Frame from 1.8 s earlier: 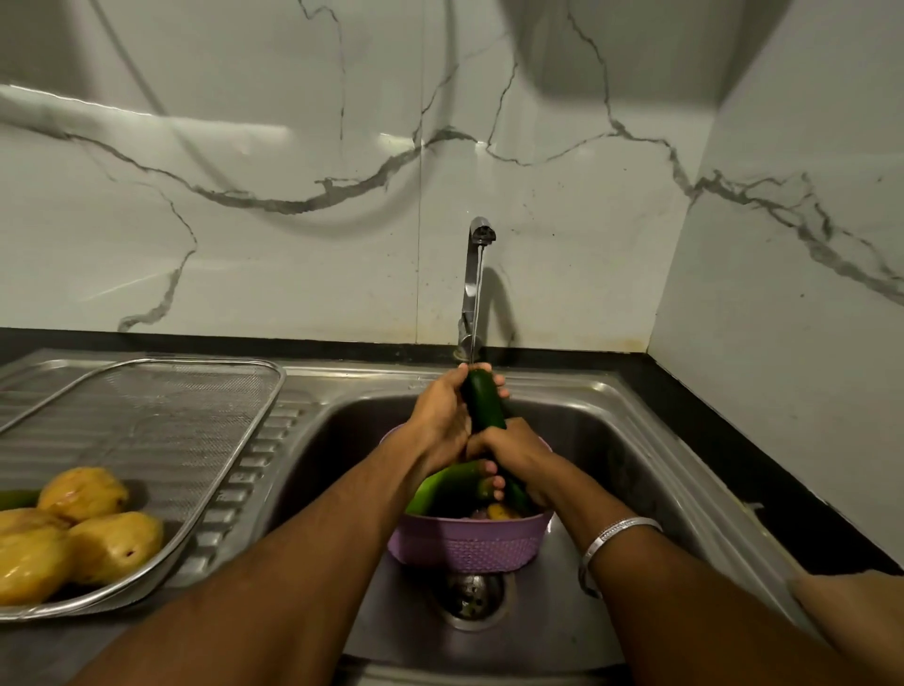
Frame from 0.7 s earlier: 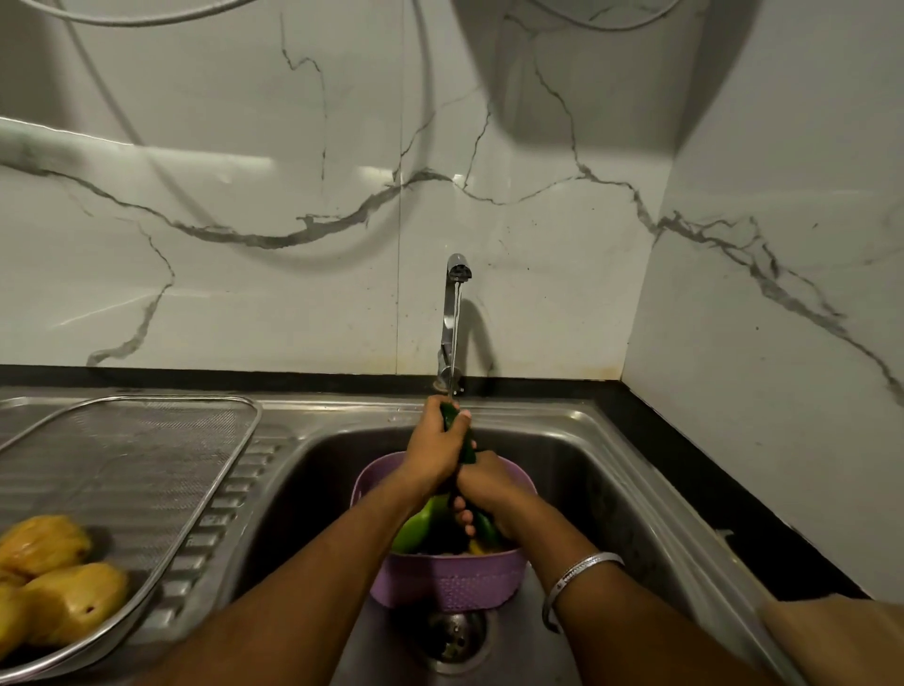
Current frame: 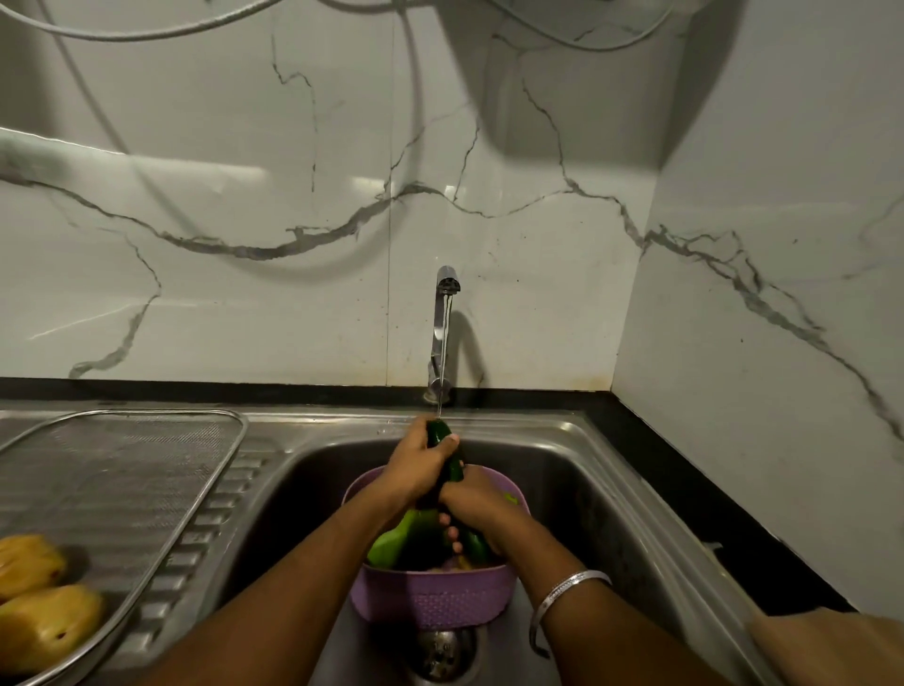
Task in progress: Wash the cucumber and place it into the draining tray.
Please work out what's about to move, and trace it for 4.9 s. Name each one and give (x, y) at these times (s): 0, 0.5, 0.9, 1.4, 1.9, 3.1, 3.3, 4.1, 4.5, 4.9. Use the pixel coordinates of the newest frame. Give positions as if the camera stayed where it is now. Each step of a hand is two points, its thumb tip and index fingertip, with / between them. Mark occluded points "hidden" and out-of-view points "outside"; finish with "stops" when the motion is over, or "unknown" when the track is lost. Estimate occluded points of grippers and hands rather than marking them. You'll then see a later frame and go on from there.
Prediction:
dark green cucumber: (455, 488) (434, 473) (436, 469) (431, 448) (434, 466) (433, 479) (433, 469) (439, 475) (440, 471) (436, 458)
left hand: (452, 436)/(449, 428) (405, 382)/(433, 405) (410, 401)/(423, 407) (430, 440)/(417, 408) (437, 447)/(425, 414) (434, 468)/(428, 423) (443, 457)/(425, 420) (441, 461)/(424, 414) (442, 461)/(428, 406) (439, 458)/(425, 403)
right hand: (436, 498)/(427, 505) (404, 498)/(413, 491) (420, 442)/(400, 468) (446, 418)/(424, 449) (451, 427)/(416, 456) (453, 406)/(424, 439) (449, 418)/(409, 457) (450, 428)/(413, 459) (461, 412)/(431, 431) (460, 404)/(427, 425)

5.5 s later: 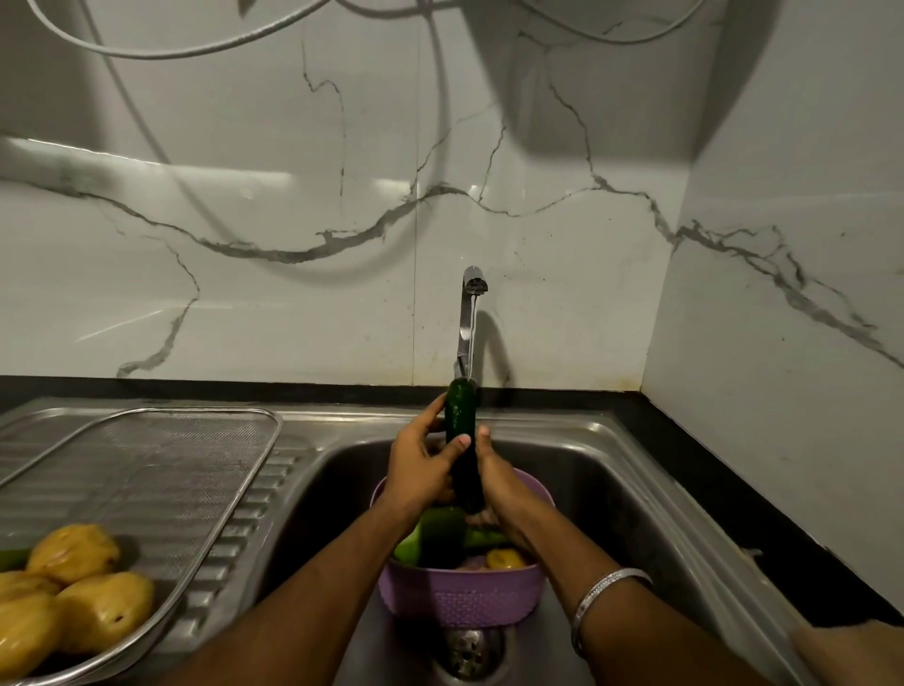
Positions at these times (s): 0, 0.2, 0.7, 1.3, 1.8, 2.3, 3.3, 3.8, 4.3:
dark green cucumber: (465, 446) (470, 448) (469, 451) (454, 445) (470, 469) (452, 473) (455, 480) (456, 472) (460, 469)
left hand: (462, 441)/(445, 392) (463, 443)/(447, 395) (465, 406)/(469, 396) (410, 403)/(455, 420) (463, 437)/(479, 452) (445, 430)/(456, 432) (445, 437)/(450, 425) (445, 434)/(455, 424) (452, 434)/(472, 434)
right hand: (476, 419)/(442, 455) (491, 430)/(452, 472) (475, 461)/(463, 510) (478, 449)/(469, 473) (481, 411)/(474, 417) (453, 439)/(438, 448) (455, 454)/(440, 461) (458, 448)/(444, 448) (460, 439)/(464, 424)

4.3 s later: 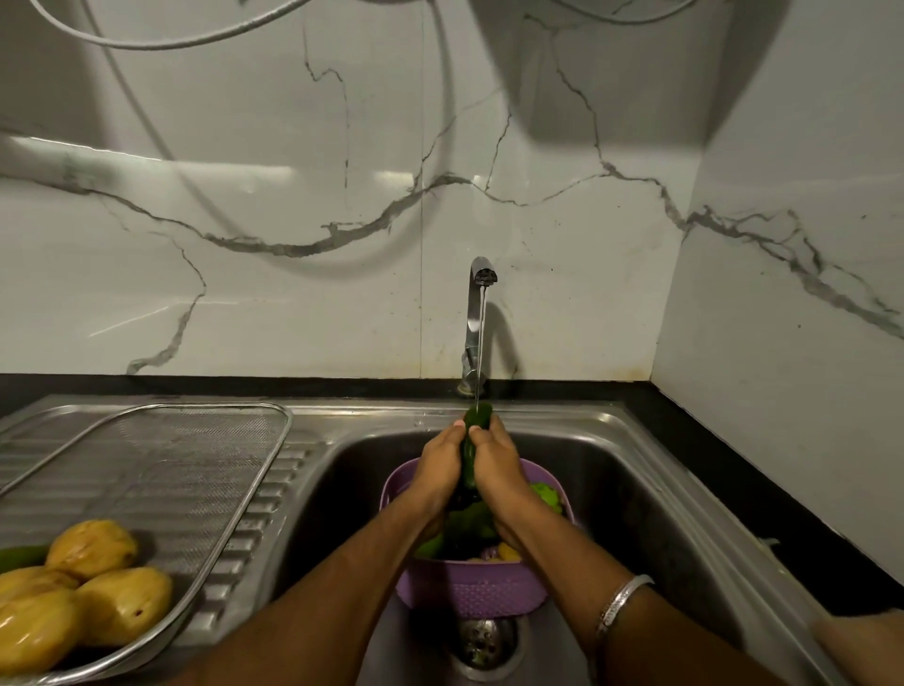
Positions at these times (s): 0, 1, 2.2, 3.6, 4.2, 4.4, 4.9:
dark green cucumber: (470, 461) (483, 468) (500, 466) (493, 470) (486, 456) (492, 458) (499, 455)
left hand: (462, 426)/(483, 427) (472, 420)/(475, 389) (487, 407)/(494, 413) (489, 395)/(494, 422) (481, 400)/(498, 407) (500, 420)/(493, 409) (459, 391)/(476, 425)
right hand: (470, 432)/(474, 416) (486, 413)/(464, 426) (500, 418)/(477, 455) (507, 420)/(484, 449) (463, 478)/(461, 471) (470, 488)/(474, 494) (483, 478)/(503, 470)

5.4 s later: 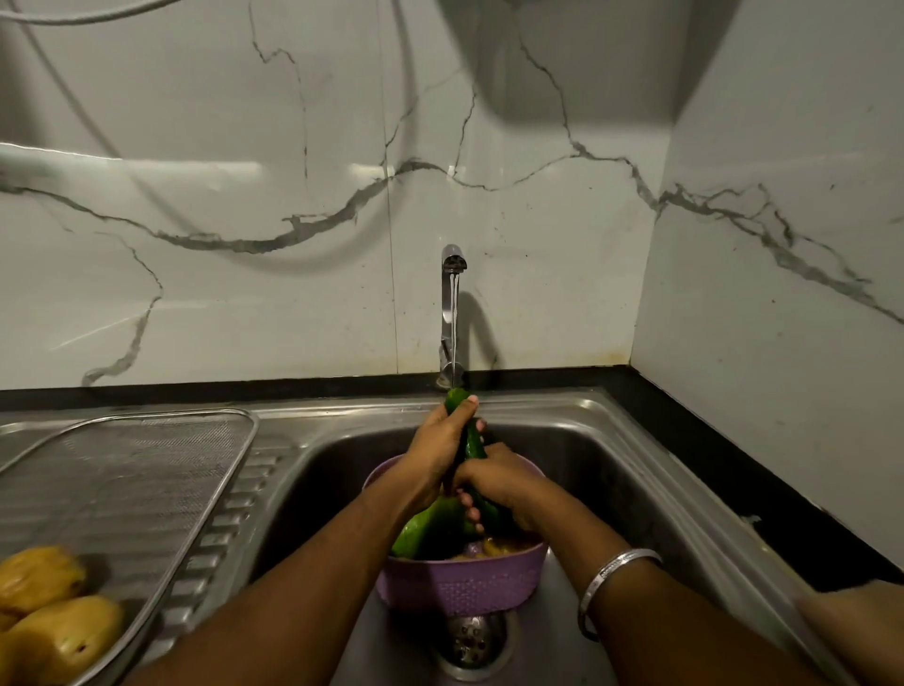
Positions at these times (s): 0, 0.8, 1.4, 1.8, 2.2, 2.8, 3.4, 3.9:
dark green cucumber: (475, 458) (468, 450) (475, 452) (476, 445) (486, 448) (466, 446) (467, 444) (449, 429)
left hand: (475, 398)/(479, 414) (460, 375)/(468, 399) (473, 408)/(474, 405) (447, 396)/(453, 421) (489, 438)/(465, 437) (445, 429)/(467, 463) (442, 397)/(441, 441) (417, 383)/(426, 425)
right hand: (458, 488)/(455, 493) (452, 481)/(449, 487) (465, 465)/(475, 469) (462, 471)/(485, 451) (496, 444)/(498, 430) (476, 449)/(477, 434) (455, 471)/(471, 452) (456, 456)/(453, 415)

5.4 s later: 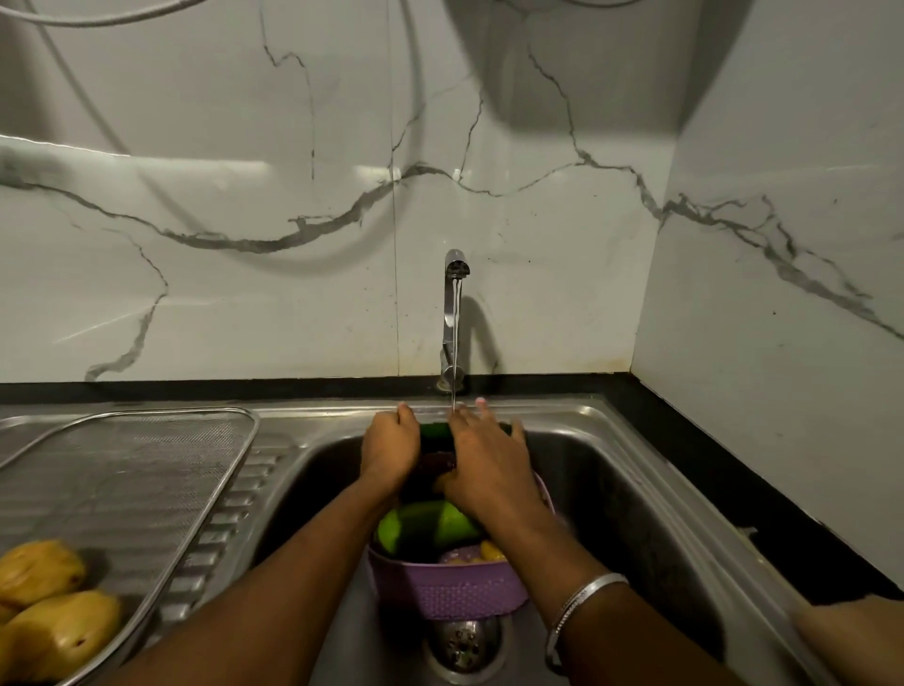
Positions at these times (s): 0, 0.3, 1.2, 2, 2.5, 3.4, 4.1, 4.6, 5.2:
dark green cucumber: (446, 436) (461, 446) (438, 444) (454, 440) (443, 433) (437, 438) (445, 416) (460, 412) (483, 441)
left hand: (400, 402)/(414, 433) (428, 415)/(444, 455) (413, 394)/(419, 440) (406, 426)/(423, 447) (391, 421)/(410, 441) (411, 400)/(416, 437) (403, 428)/(421, 436) (432, 439)/(448, 444) (436, 434)/(439, 466)
right hand: (439, 476)/(450, 401) (474, 461)/(461, 425) (441, 477)/(434, 418) (439, 478)/(426, 414) (445, 476)/(427, 407) (441, 450)/(436, 423) (447, 435)/(438, 393) (455, 416)/(470, 370) (458, 442)/(463, 444)

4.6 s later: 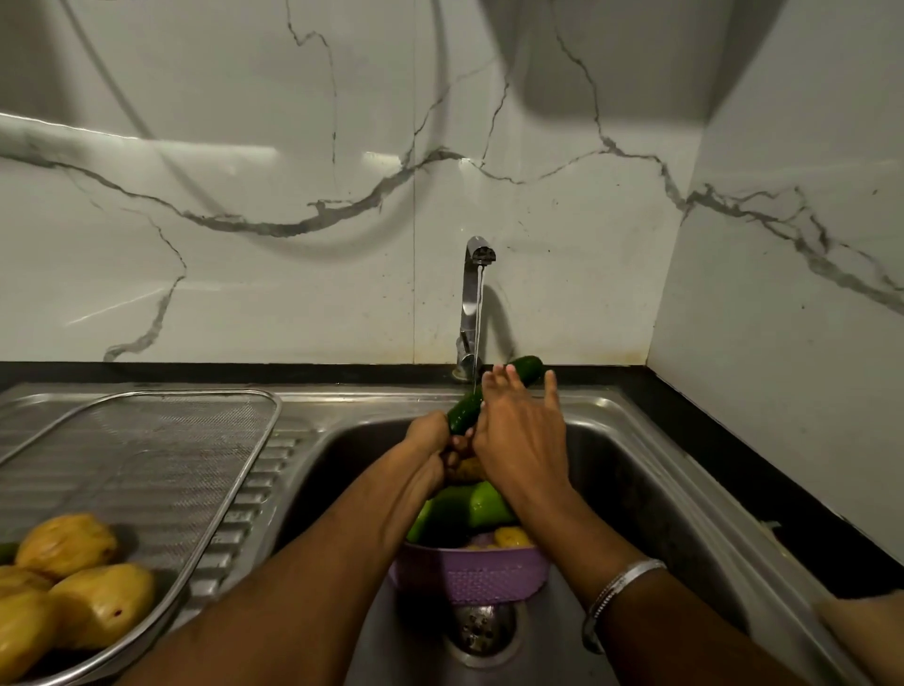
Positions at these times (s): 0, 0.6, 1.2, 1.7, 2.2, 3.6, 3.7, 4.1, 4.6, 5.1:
dark green cucumber: (480, 400) (500, 429) (500, 444) (491, 444) (495, 438) (470, 450) (477, 441) (486, 435) stops
left hand: (450, 426)/(467, 431) (454, 421)/(457, 454) (492, 393)/(486, 377) (489, 381)/(493, 378) (451, 346)/(482, 383) (475, 356)/(489, 395) (486, 375)/(499, 381) (493, 378)/(483, 369) (487, 366)/(504, 377) (461, 361)/(485, 381)
right hand: (476, 404)/(491, 358) (476, 430)/(480, 433) (480, 478)/(485, 470) (467, 479)/(476, 470) (461, 473)/(482, 461) (454, 489)/(457, 478) (450, 489)/(456, 469) (483, 432)/(470, 441) (469, 476)/(473, 458) (465, 472)/(476, 462)

